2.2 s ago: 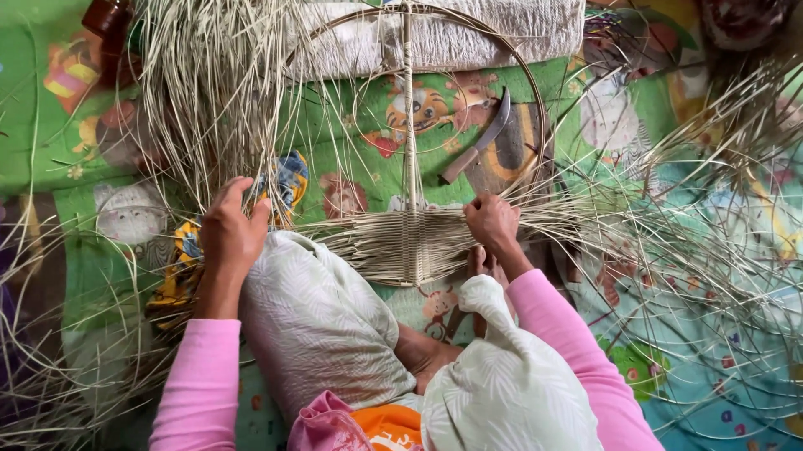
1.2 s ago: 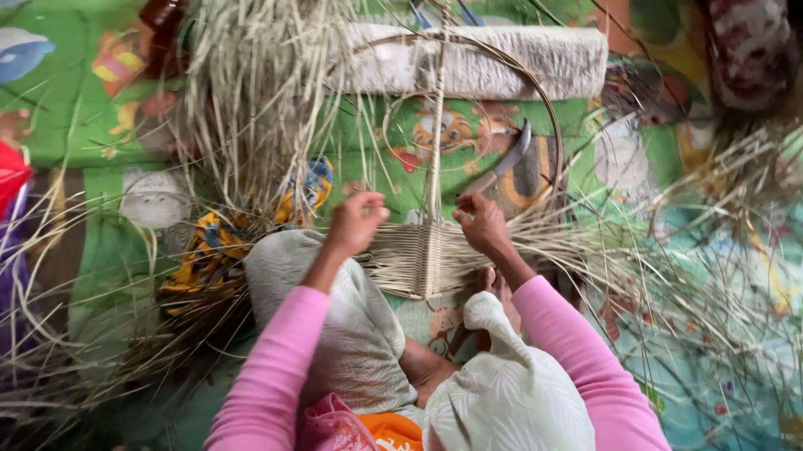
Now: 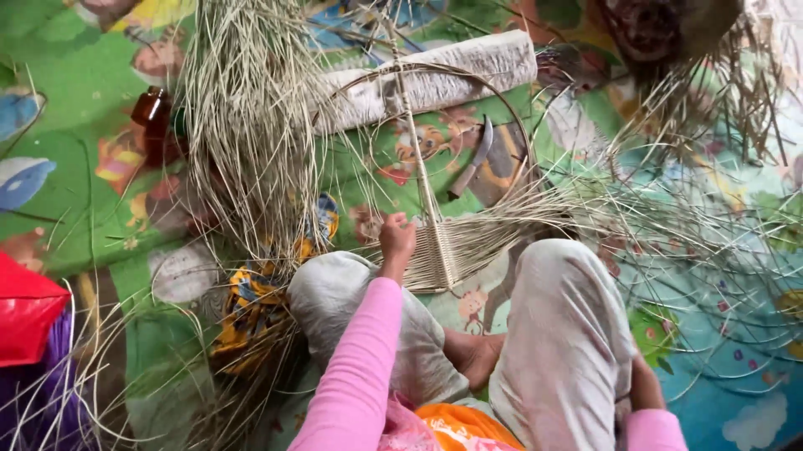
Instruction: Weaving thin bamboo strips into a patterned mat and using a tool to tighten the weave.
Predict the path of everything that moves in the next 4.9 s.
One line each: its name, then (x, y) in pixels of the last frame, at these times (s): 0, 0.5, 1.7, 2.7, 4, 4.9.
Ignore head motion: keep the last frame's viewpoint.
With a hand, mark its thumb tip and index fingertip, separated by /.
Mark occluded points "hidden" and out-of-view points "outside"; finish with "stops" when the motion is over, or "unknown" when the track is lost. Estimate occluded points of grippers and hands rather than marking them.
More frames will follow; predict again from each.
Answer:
thin bamboo strip: (374, 200) (366, 202) (375, 220) (350, 203) (461, 260) (408, 242)
left hand: (412, 222)/(406, 213) (397, 231)/(396, 224) (412, 232)/(398, 222) (376, 218)/(376, 220) (458, 275)/(458, 274) (193, 255)/(215, 275)
right hand: (558, 322)/(557, 313) (580, 327)/(578, 315) (425, 231)/(430, 218) (428, 232)/(427, 225) (472, 233)/(474, 233) (583, 204)/(598, 221)

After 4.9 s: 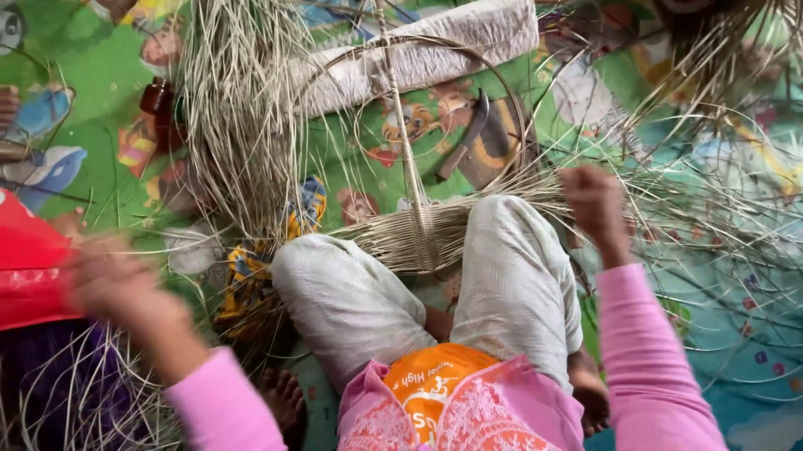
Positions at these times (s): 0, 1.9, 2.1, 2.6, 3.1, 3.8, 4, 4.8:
thin bamboo strip: (339, 225) (248, 222) (367, 195) (387, 201) (402, 188) (417, 208) stops
left hand: (98, 250)/(112, 270) (231, 210)/(232, 212) (351, 201)/(343, 207) (375, 190)/(374, 197) (400, 183)/(395, 185) (398, 226)/(408, 210) (403, 230)/(410, 204) (409, 211)/(403, 201)
right hand: (563, 174)/(578, 193) (658, 82)/(648, 98) (531, 136)/(529, 154) (396, 203)/(400, 207) (405, 192)/(407, 189) (433, 193)/(429, 199) stops

